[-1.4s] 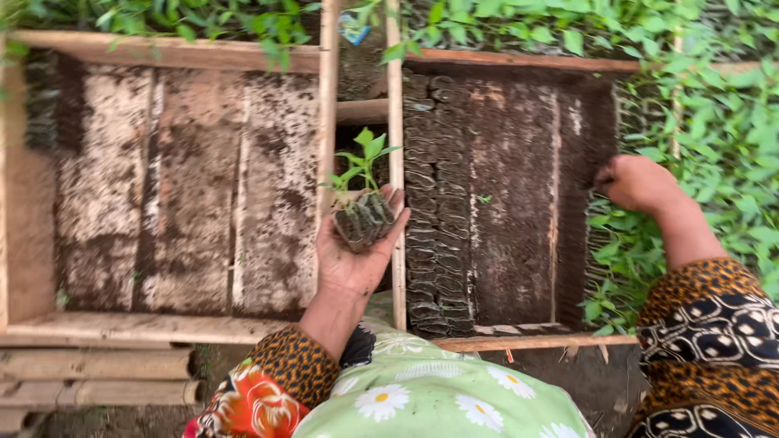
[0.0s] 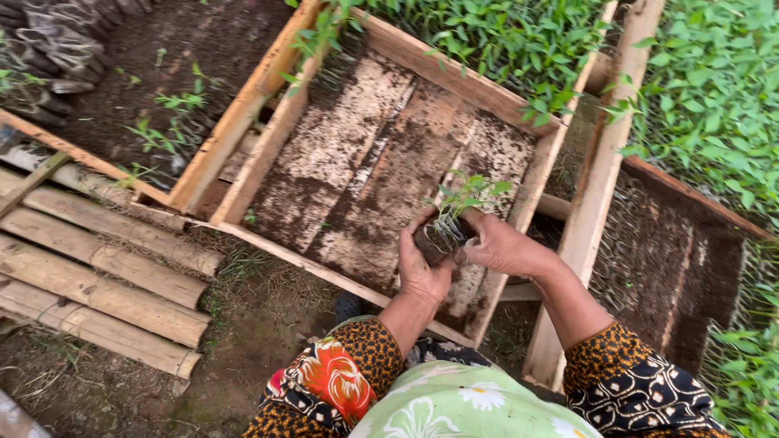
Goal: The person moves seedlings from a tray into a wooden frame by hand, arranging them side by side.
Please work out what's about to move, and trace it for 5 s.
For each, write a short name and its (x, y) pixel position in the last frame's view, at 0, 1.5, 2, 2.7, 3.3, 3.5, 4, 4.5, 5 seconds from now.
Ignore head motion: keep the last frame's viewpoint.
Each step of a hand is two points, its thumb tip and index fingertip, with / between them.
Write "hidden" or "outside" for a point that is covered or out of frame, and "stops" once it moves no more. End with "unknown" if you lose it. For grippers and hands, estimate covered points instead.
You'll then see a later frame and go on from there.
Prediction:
bunch of bagged seedlings: (446, 229) (310, 117) stops
left hand: (419, 217)/(431, 210) (280, 118)/(297, 126) (290, 121)/(298, 133) (374, 174)/(359, 158) (493, 232)/(478, 209) (498, 233)/(480, 210) (509, 241)/(498, 216) (508, 244)/(500, 221) (508, 246)/(500, 223)
right hand: (440, 253)/(442, 231) (337, 79)/(334, 94) (356, 161)/(368, 143) (546, 267)/(537, 267) (751, 349)/(729, 310) (737, 345)/(721, 313) (724, 329)/(723, 304) (724, 332)/(699, 313) (733, 241)/(713, 231)

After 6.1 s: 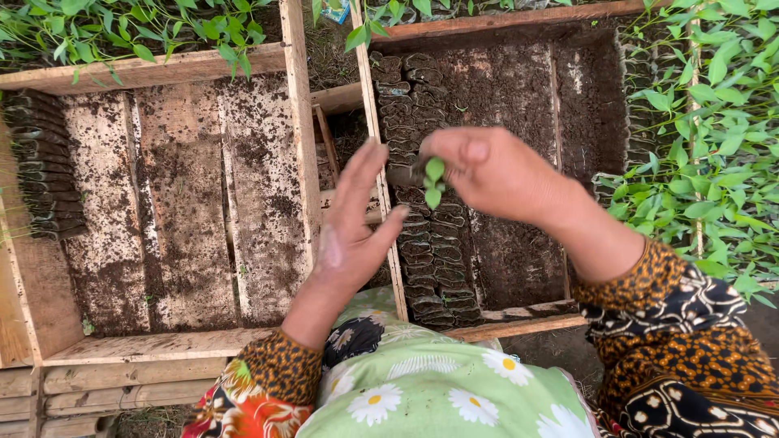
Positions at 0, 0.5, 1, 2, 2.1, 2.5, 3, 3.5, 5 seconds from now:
soil bag with small sprout: (410, 174) (365, 233) (314, 245) hidden hidden hidden hidden hidden hidden
left hand: (398, 207)/(384, 145) (368, 245)/(366, 224) (319, 258)/(312, 238) (402, 58)/(397, 54) (405, 62)/(398, 57) (358, 108)/(361, 84) (243, 234)/(234, 214) (253, 239)/(252, 215) (427, 164)/(433, 173)
right hand: (447, 158)/(425, 168) (380, 230)/(368, 219) (463, 118)/(460, 98) (508, 191)/(505, 182) (487, 187)/(488, 174) (479, 196)/(473, 190) (412, 62)/(409, 68) (539, 117)/(540, 133) (452, 207)/(459, 184)

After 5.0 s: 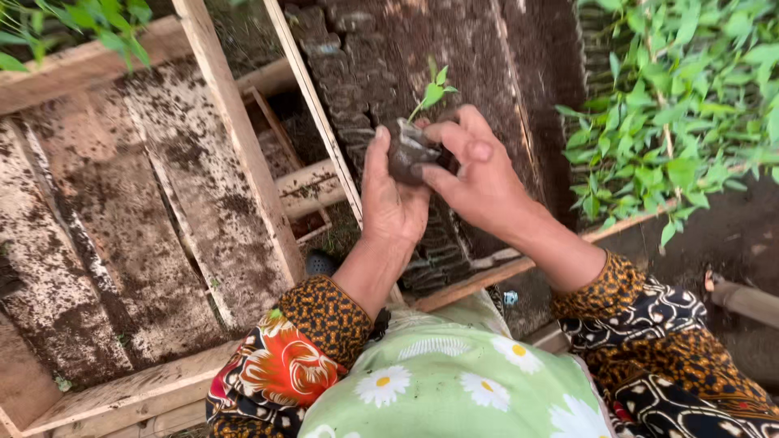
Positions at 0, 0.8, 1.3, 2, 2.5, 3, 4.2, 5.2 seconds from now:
bunch of bagged seedlings: (411, 148) (348, 212) (327, 234) (402, 200) (440, 182) (423, 194) (412, 211) (376, 231)
left hand: (383, 126)/(391, 134) (323, 190)/(353, 198) (315, 195)/(335, 225) (391, 177)/(409, 177) (424, 164)/(445, 142) (402, 167)/(416, 163) (386, 186)/(403, 174) (344, 213)/(374, 207)
right hand: (420, 166)/(422, 140) (481, 264)/(472, 252) (501, 211)/(491, 204) (578, 124)/(563, 112) (514, 136)/(495, 125) (607, 115)/(574, 114) (515, 124)/(499, 122) (348, 186)/(354, 178)

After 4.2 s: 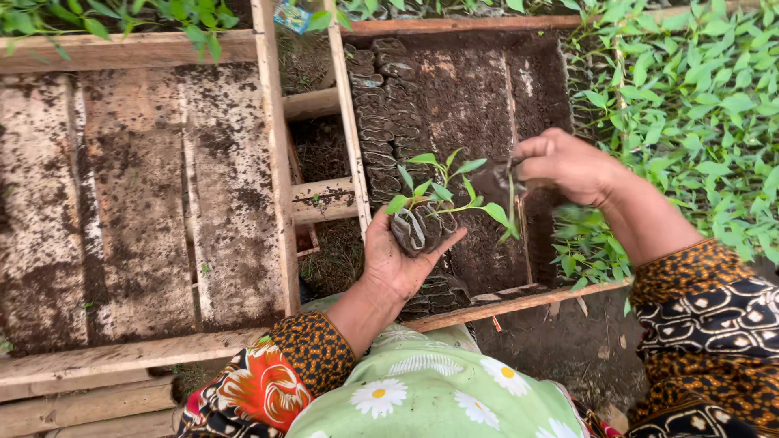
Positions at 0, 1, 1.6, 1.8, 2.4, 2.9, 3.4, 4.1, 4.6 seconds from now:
bunch of bagged seedlings: (421, 226) (386, 236) (372, 241) (373, 240) (364, 237) (305, 246) (78, 263) outside outside
left hand: (403, 200)/(419, 194) (359, 217)/(385, 219) (352, 213)/(367, 220) (353, 216)/(375, 213) (337, 226)/(377, 206) (277, 234)/(294, 227) (43, 274)/(51, 252) outside outside
right hand: (518, 175)/(505, 171) (372, 190)/(376, 187) (567, 206)/(560, 206) (566, 207)/(561, 205) (543, 166)/(547, 170) (307, 249)/(306, 229) (54, 311)/(57, 247) outside (47, 253)/(54, 226)

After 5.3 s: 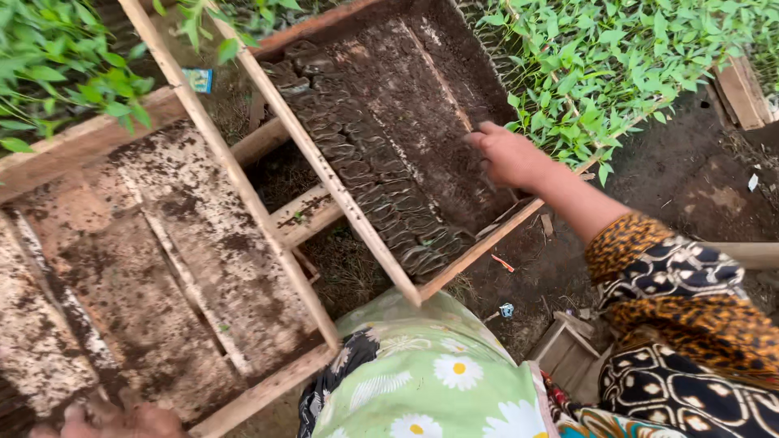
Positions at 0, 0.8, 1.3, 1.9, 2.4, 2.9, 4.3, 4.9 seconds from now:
bunch of bagged seedlings: hidden hidden hidden (480, 166) (424, 169) (410, 176) (407, 190) (384, 208)
left hand: (99, 399)/(67, 406) (237, 348)/(191, 348) unknown
right hand: (485, 166)/(462, 139) (526, 155)/(492, 158) (540, 164)/(523, 164) (482, 167)/(455, 144) (490, 82)/(470, 65) (442, 158)/(433, 159) (442, 183)/(431, 170) (487, 170)/(488, 172)

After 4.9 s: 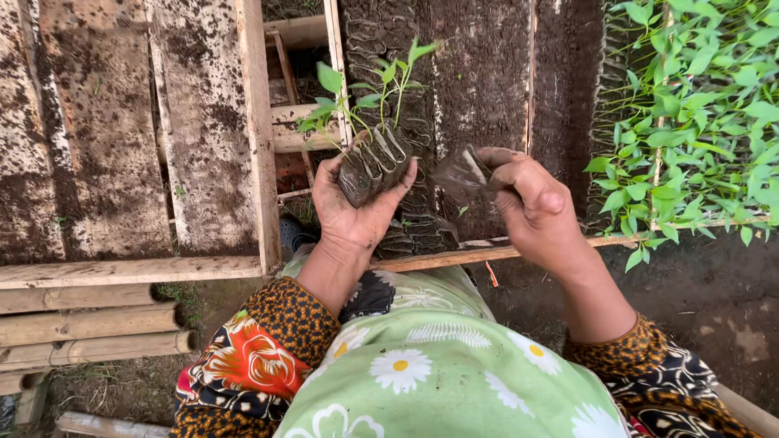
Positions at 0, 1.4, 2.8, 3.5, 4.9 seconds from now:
bunch of bagged seedlings: (372, 163) (390, 178) outside outside outside
left hand: (340, 156)/(364, 135) (361, 165)/(385, 148) outside outside outside
right hand: (488, 185)/(486, 187) (446, 184)/(438, 166) outside (7, 230)/outside outside

